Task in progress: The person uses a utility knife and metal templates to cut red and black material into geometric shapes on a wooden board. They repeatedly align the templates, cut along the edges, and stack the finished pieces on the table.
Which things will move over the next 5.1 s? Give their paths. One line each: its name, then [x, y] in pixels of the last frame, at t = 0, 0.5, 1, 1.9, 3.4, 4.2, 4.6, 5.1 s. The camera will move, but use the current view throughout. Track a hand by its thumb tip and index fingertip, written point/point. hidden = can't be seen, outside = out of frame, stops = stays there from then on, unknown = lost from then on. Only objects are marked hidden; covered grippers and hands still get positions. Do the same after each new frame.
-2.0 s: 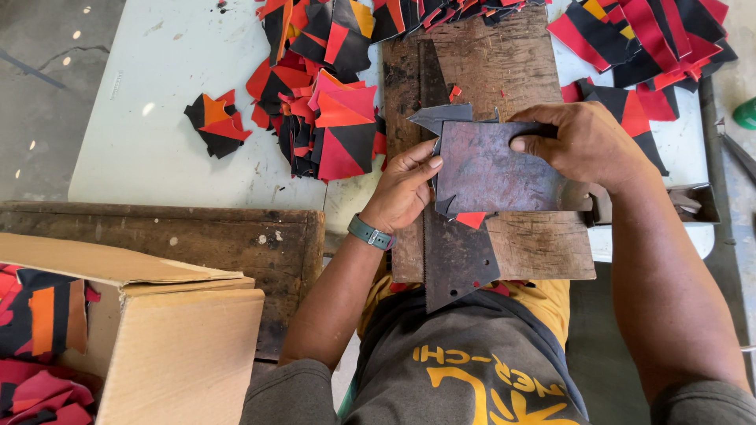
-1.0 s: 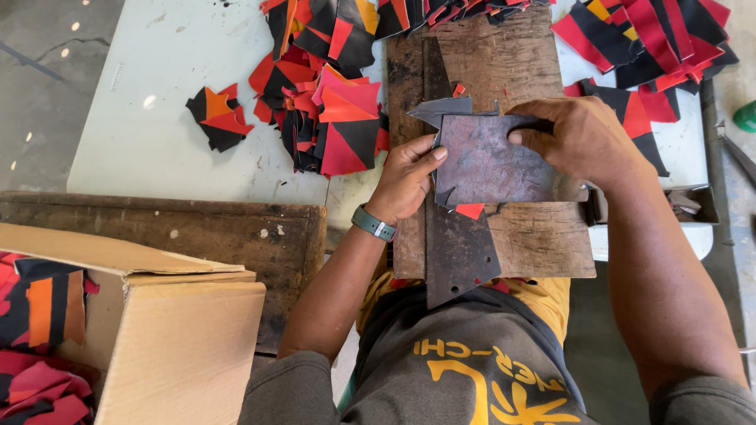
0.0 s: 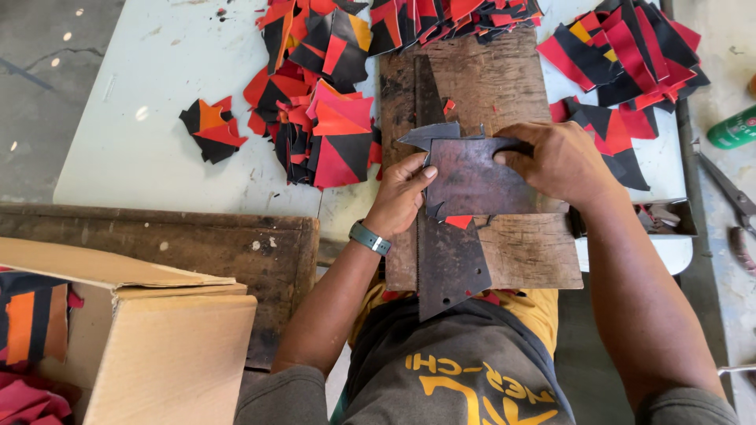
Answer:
rectangular rusty metal plate: [496, 176] [494, 179] [496, 180] [494, 182] [484, 183] [492, 185] [552, 164] [584, 155]
tapered saw blade: [445, 236] [445, 236] [445, 236] [445, 236] [445, 236] [445, 236] [445, 236] [451, 206]
black and red leather piece: [430, 135] [431, 136] [433, 136] [430, 139] [406, 144] [413, 145] [431, 177] [418, 184]
left hand: [434, 171]/[442, 155] [435, 172]/[441, 158] [438, 173]/[445, 159] [435, 174]/[443, 160] [417, 172]/[423, 164] [424, 172]/[426, 167] [420, 171]/[423, 162] [407, 178]/[410, 167]
right hand: [498, 159]/[502, 136] [499, 164]/[504, 140] [498, 165]/[505, 139] [492, 165]/[499, 141] [521, 173]/[545, 117] [546, 176]/[558, 134] [609, 150]/[647, 105] [493, 298]/[492, 279]

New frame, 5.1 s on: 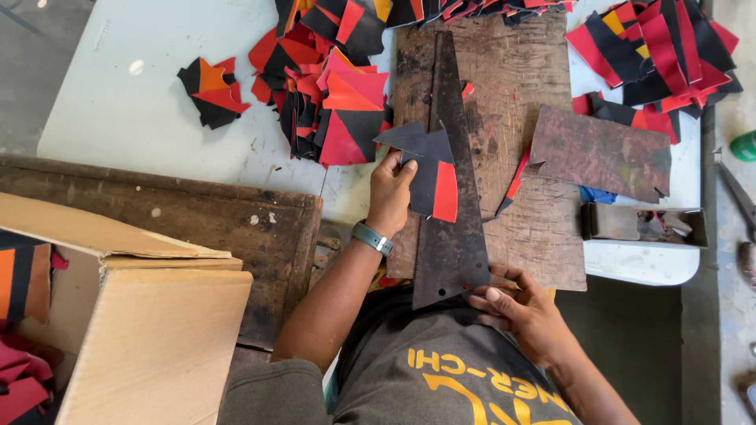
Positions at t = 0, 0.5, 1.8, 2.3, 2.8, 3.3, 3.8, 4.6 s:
rectangular rusty metal plate: [600, 153] [600, 153] [600, 153] [600, 153] [639, 83] [627, 106] [604, 126] [604, 126]
tapered saw blade: [461, 195] [583, 214] [461, 185] [474, 166] stops
black and red leather piece: [426, 169] [407, 122] [440, 94] stops
blue utility knife: [595, 194] [595, 194] [595, 194] [595, 194] [595, 194] [595, 194] [574, 144] hidden
left hand: [415, 162]/[419, 151] [399, 112]/[385, 102] [445, 138]/[449, 107] [450, 144]/[452, 107] [446, 161]/[448, 111] [449, 153]/[450, 107] [448, 153]/[453, 105] [598, 268]/[614, 217]
right hand: [492, 292]/[491, 273] [666, 304]/[647, 290] [469, 296]/[480, 254] [532, 249]/[545, 220] [669, 114]/[657, 105] [579, 112]/[576, 105] [550, 173]/[555, 154] [644, 275]/[645, 239]

